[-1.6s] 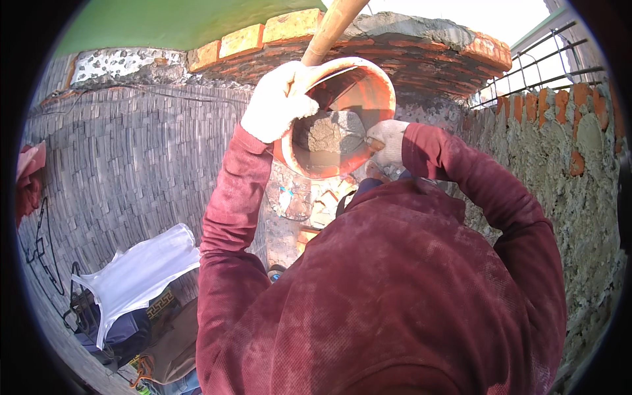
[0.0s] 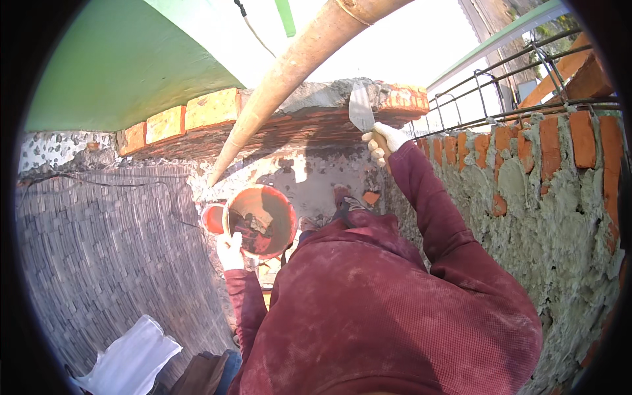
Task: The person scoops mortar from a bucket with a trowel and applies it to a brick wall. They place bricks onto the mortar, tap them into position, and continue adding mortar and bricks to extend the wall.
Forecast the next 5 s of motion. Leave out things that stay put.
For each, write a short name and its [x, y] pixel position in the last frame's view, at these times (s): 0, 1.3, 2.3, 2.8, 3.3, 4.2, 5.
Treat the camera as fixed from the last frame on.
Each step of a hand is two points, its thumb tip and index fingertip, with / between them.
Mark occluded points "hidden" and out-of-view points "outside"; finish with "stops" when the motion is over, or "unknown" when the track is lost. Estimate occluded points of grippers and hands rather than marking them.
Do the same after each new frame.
orange plastic bucket: [260, 221] [267, 223] [236, 218] [242, 203] [229, 217] [213, 259] [217, 244]
wooden-handled masonry trowel: [364, 117] [395, 80] [389, 123] [336, 142] [247, 204] [235, 246] [216, 229]
left hand: [237, 232]/[230, 242] [246, 238]/[240, 245] [214, 231]/[206, 234] [205, 209]/[205, 209] [195, 232]/[197, 233] [179, 281]/[183, 284] [180, 260]/[182, 264]
right hand: [376, 121]/[365, 137] [410, 91]/[410, 81] [395, 138]/[398, 139] [362, 174]/[363, 162] [275, 182]/[251, 181] [247, 220]/[236, 215] [251, 223]/[231, 217]

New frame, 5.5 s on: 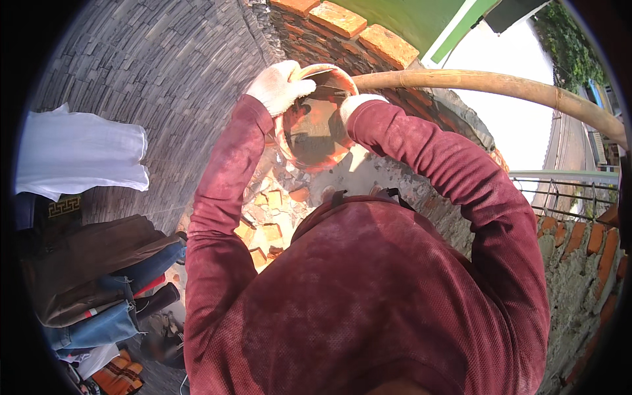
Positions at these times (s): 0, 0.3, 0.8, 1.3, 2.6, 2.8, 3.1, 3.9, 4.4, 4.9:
orange plastic bucket: [316, 118] [318, 125] [303, 137] [327, 132] [284, 227] [261, 210] [227, 193] stops
wooden-handled masonry trowel: [330, 98] [317, 139] [328, 153] [451, 184] [401, 157] [395, 154] [377, 134] [302, 163] [302, 189] [293, 206]
left hand: [312, 87]/[294, 87] [312, 96]/[298, 92] [306, 101]/[296, 104] [331, 103]/[331, 104] [270, 240]/[271, 240] [253, 230]/[251, 230] [279, 287]/[277, 289] [270, 302]/[274, 301] [240, 280]/[241, 271] [238, 279]/[244, 273]
right hand: [351, 131]/[350, 122] [349, 151]/[348, 150] [347, 179]/[335, 179] [453, 216]/[439, 207] [436, 204]/[437, 200] [415, 162]/[418, 161] [397, 142]/[397, 139] [322, 171]/[323, 166] [318, 200]/[320, 195] [310, 219]/[312, 213]

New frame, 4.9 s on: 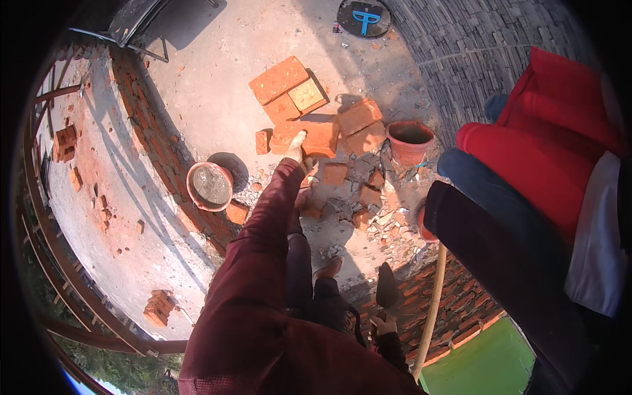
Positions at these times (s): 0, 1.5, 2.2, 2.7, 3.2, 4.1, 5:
wooden-handled masonry trowel: [386, 292] [375, 388] [325, 365] [322, 356] [329, 361] [363, 381] [384, 375]
red clay brick: [305, 138] [438, 390] [403, 392] [402, 378] [402, 377] [402, 377] [399, 369]
left hand: [303, 128]/[308, 137] [436, 384]/[445, 379] [393, 378]/[391, 382] [393, 365]/[386, 372] [393, 366]/[389, 373] [402, 365]/[401, 372] [409, 356]/[408, 363]
right hand: [373, 315]/[376, 315] [372, 385]/[372, 382] [331, 362]/[326, 359] [317, 360]/[317, 359] [326, 367]/[324, 367] [359, 388]/[357, 389] [372, 384]/[372, 383]

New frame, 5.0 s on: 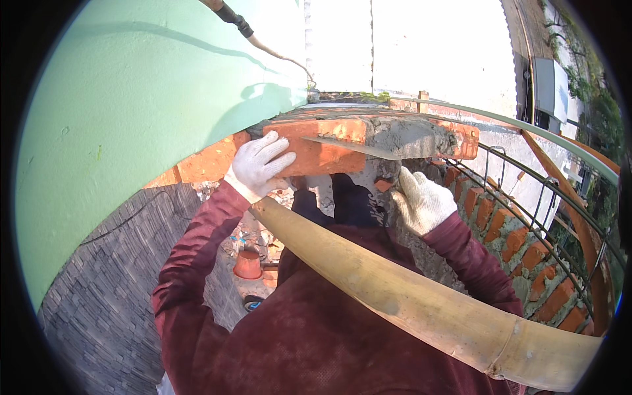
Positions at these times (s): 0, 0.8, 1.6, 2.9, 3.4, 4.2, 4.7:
wooden-handled masonry trowel: [365, 151] [313, 158] [391, 139] [341, 143] [343, 205] [391, 195] [374, 162]
left hand: [281, 182]/[288, 156] [273, 170]/[222, 132] [278, 181]/[277, 162] [260, 160]/[271, 145] [262, 151]/[282, 145] [253, 232]/[242, 221] [338, 266]/[334, 261]
right hand: [398, 196]/[402, 173] [356, 198]/[357, 172] [424, 198]/[432, 169] [361, 212]/[373, 198] [360, 224]/[360, 210] [406, 216]/[408, 207] [394, 176]/[398, 163]

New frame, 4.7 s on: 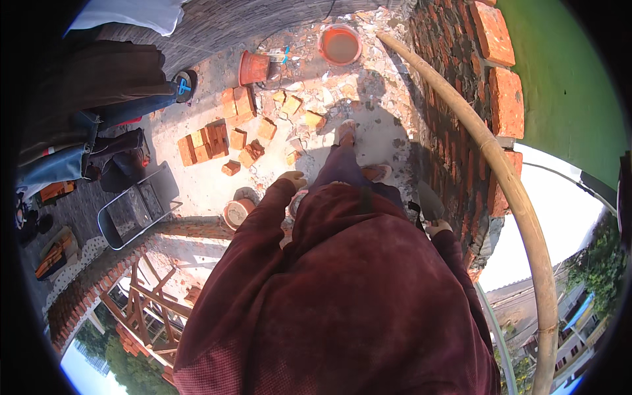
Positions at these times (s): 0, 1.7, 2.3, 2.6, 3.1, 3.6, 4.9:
wooden-handled masonry trowel: [431, 205] [382, 200] [373, 211] [389, 184] [388, 162] [371, 155] [479, 286]
orange bucket full of mortar: [297, 204] [292, 157] [370, 137] [380, 150] stops
left hand: [305, 183]/[302, 175] [279, 172]/[278, 181] [366, 135]/[365, 138] [372, 140]/[370, 141] [302, 201]/[308, 191] [302, 192]/[308, 185] [325, 132]/[326, 117]
right hand: [425, 225]/[430, 225] [377, 216]/[381, 220] [357, 226]/[362, 228] [381, 204]/[386, 205] [382, 178]/[385, 176] [361, 175]/[364, 174] [453, 304]/[458, 301]

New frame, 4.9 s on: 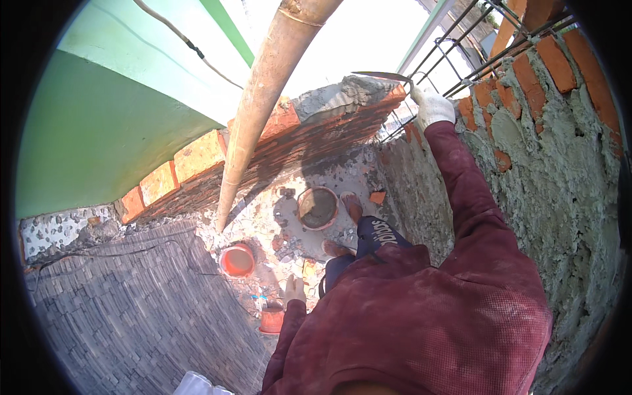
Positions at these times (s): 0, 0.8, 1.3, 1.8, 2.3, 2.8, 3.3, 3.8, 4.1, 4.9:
wooden-handled masonry trowel: [387, 77] [391, 104] [391, 103] [356, 75] [362, 111] [374, 119] [386, 135] [318, 197] [325, 199] [330, 215]
left hand: [300, 279]/[291, 276] [296, 260]/[293, 257] [298, 256]/[295, 253] [304, 261]/[303, 259] [301, 280]/[300, 278] [298, 292]/[296, 288] [320, 301]/[319, 297] [369, 293]/[354, 291] [369, 290]/[359, 289] [357, 292]/[347, 289]
right hand: [421, 101]/[417, 94] [397, 124]/[401, 126] [404, 123]/[408, 124] [373, 81]/[375, 76] [382, 140]/[387, 133] [382, 139]/[386, 135] [388, 156]/[386, 164] [338, 199]/[337, 193] [337, 201]/[338, 198] [352, 230]/[352, 226]

